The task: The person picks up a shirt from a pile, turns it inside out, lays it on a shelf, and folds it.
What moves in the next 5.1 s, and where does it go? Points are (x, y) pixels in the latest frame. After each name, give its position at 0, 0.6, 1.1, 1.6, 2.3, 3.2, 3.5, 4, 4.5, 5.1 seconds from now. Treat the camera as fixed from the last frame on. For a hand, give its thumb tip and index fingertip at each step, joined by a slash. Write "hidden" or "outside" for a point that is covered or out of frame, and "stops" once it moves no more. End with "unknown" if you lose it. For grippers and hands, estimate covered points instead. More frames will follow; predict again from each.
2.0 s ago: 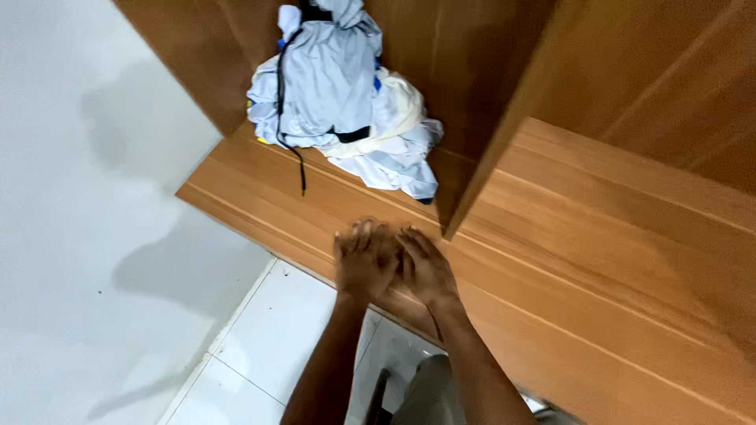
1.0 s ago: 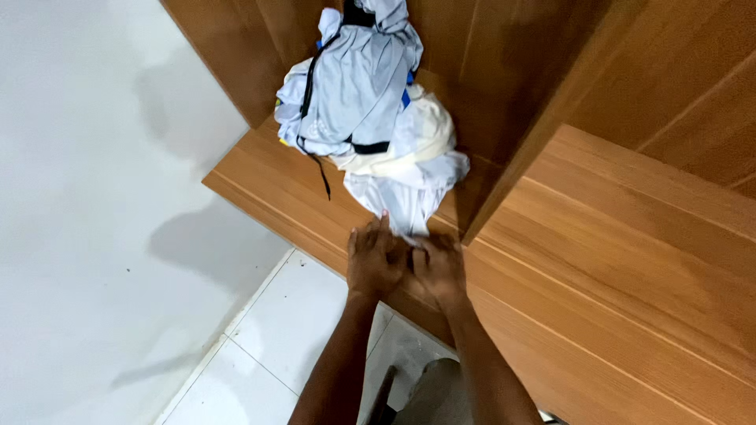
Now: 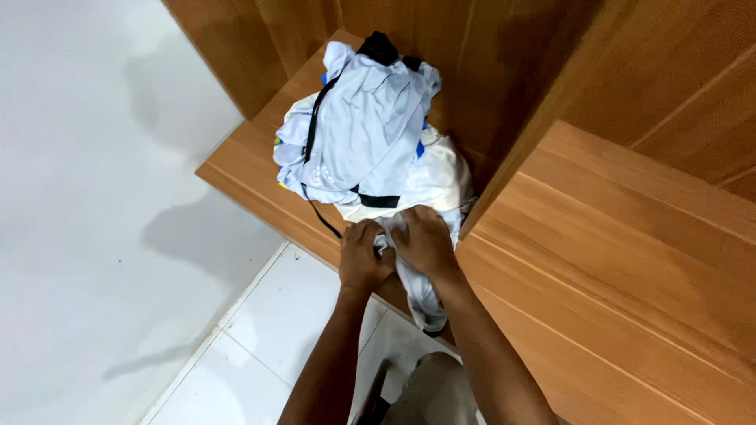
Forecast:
white number 8 Minions jersey: (416, 269) (426, 281) (557, 317) (683, 328) (658, 346) (640, 353) (637, 360) (635, 357) (653, 371) (661, 382)
left hand: (388, 250)/(382, 232) (400, 238)/(376, 214) (385, 190)/(352, 186) (367, 200)/(342, 190) outside/(590, 370) (537, 342)/(535, 342) (515, 329)/(517, 330) (515, 363)/(532, 348) (544, 371)/(546, 362) (530, 373)/(532, 348)
right hand: (393, 230)/(404, 221) (422, 279)/(419, 281) (613, 355)/(606, 368) (646, 365)/(661, 368) (642, 375)/(627, 350) (692, 406)/(723, 402) outside outside/(560, 418) outside outside

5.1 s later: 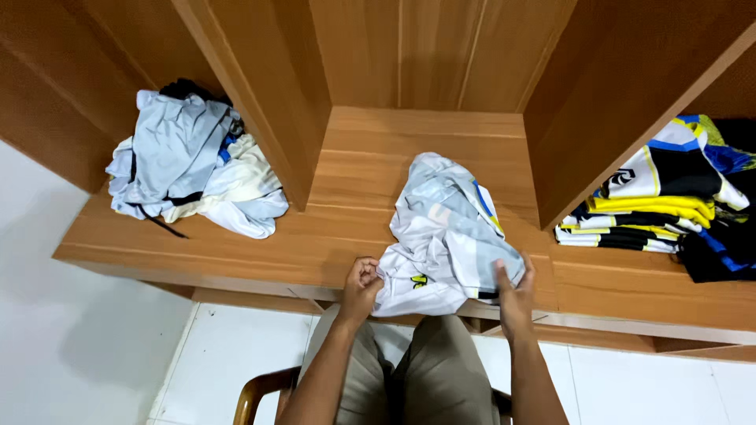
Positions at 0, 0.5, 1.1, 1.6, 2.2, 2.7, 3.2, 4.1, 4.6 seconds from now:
white number 8 Minions jersey: (444, 238) (443, 236) (431, 256) (428, 242) (437, 252) (436, 254) (448, 249) (437, 251) (422, 254)
left hand: (380, 281)/(376, 264) (419, 278)/(421, 271) (368, 232)/(369, 232) (413, 253)/(413, 255) (442, 297)/(417, 282) (416, 248)/(409, 220) (397, 187)/(387, 194) (404, 264)/(397, 244) (384, 249)/(378, 246)
right hand: (499, 258)/(525, 252) (459, 294)/(461, 261) (524, 265)/(521, 255) (450, 285)/(443, 280) (457, 266)/(474, 246) (455, 272)/(464, 252) (510, 230)/(510, 215) (463, 249)/(461, 240) (506, 245)/(513, 235)

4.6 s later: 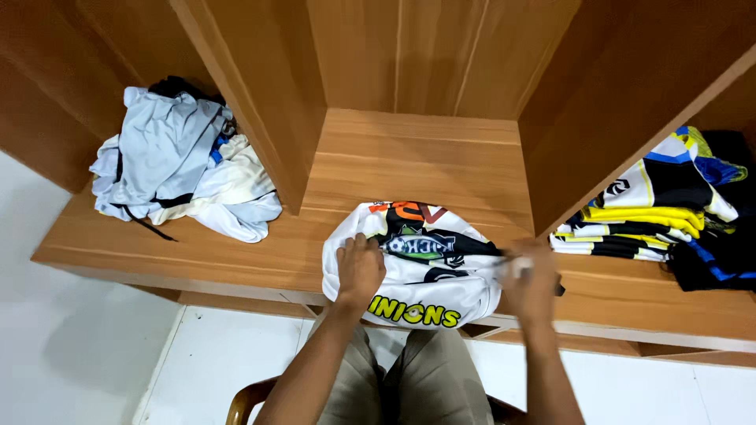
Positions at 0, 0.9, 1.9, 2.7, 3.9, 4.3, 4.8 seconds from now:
white number 8 Minions jersey: (419, 260) (426, 268) (414, 267) (412, 273) (410, 273) (409, 308) (412, 361)
left hand: (380, 253)/(374, 250) (390, 265)/(386, 268) (293, 197)/(302, 189) (349, 287)/(355, 276) (335, 279)/(330, 273) (311, 366)/(300, 372) (291, 271)/(295, 278)
right hand: (504, 252)/(510, 242) (500, 261)/(496, 259) (508, 262)/(507, 256) (466, 293)/(468, 288) (498, 296)/(506, 297) (505, 390)/(505, 374) (570, 309)/(570, 314)

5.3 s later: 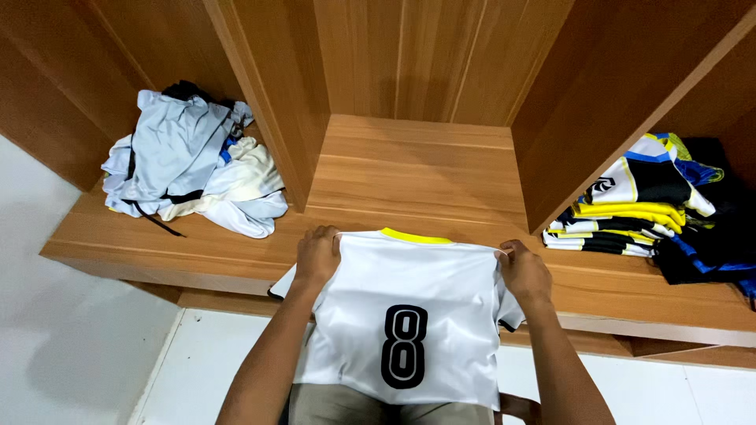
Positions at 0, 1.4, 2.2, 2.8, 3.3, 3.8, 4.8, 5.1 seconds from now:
white number 8 Minions jersey: (405, 325) (408, 294) (410, 249) (411, 218) (412, 203) (412, 193) (412, 200) (411, 207)
left hand: (337, 236)/(338, 236) (384, 227)/(365, 209) (389, 181)/(372, 167) (391, 151)/(375, 138) (392, 136)/(377, 124) (393, 135)/(377, 122) (358, 288)/(354, 281) (328, 326)/(305, 315)
right hand: (504, 256)/(504, 249) (445, 229)/(456, 219) (441, 181)/(455, 173) (441, 145)/(452, 140) (440, 136)/(451, 128) (429, 197)/(429, 183) (419, 215)/(423, 208) (474, 298)/(481, 289)

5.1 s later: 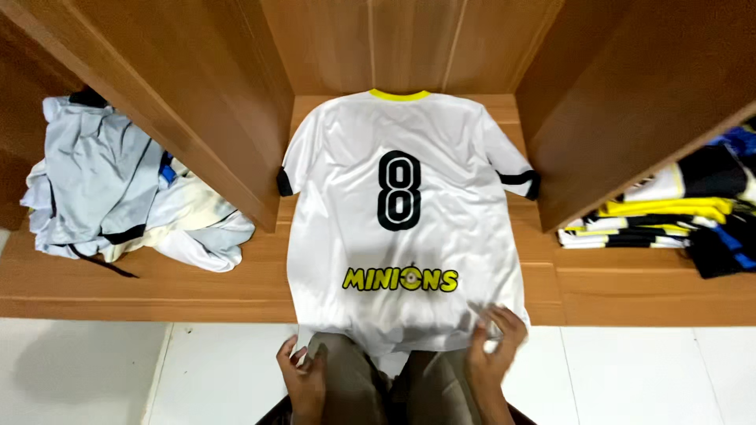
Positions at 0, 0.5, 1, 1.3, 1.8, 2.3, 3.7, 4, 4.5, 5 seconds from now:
white number 8 Minions jersey: (402, 216) (401, 219) (402, 234) (400, 239) (405, 249) (399, 298) (393, 289) (393, 286) (399, 292) (394, 300)
left hand: (321, 350)/(294, 338) (329, 333)/(330, 333) (320, 367)/(298, 352) (318, 378)/(303, 361) (292, 376)/(294, 361) (303, 404)/(295, 390) (515, 268)/(515, 247) (522, 236)/(519, 232) (518, 214)/(517, 206) (419, 183)/(427, 176)
right hand: (483, 324)/(490, 312) (507, 337)/(527, 328) (515, 345)/(526, 327) (525, 351)/(538, 348) (568, 384)/(569, 380) (506, 392)/(504, 372) (550, 280)/(562, 282) (554, 281)/(561, 284) (557, 280)/(562, 274) (458, 273)/(457, 267)

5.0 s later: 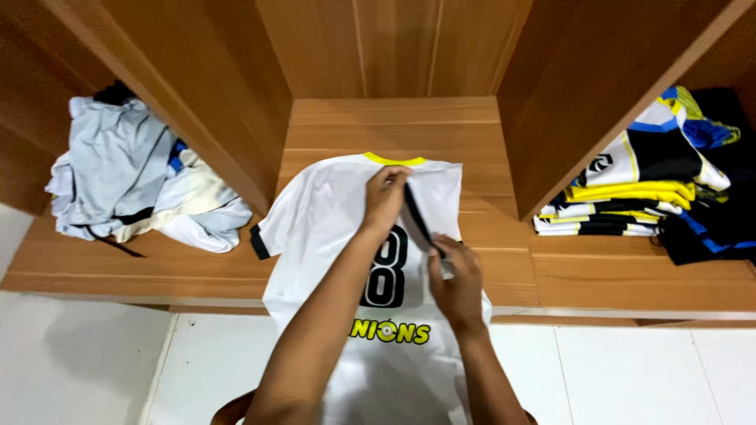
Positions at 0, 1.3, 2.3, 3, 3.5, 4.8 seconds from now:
white number 8 Minions jersey: (378, 281) (370, 286) (376, 271) (381, 226) (384, 206) (375, 208)
left hand: (403, 173)/(410, 167) (360, 251)/(343, 224) (383, 228)/(378, 205) (387, 184)/(382, 166) (391, 169)/(384, 151) (445, 196)/(442, 204)
right hand: (433, 251)/(431, 244) (422, 252)/(432, 232) (406, 217)/(410, 201) (409, 174)/(411, 162) (411, 156)/(414, 145) (440, 238)/(453, 229)

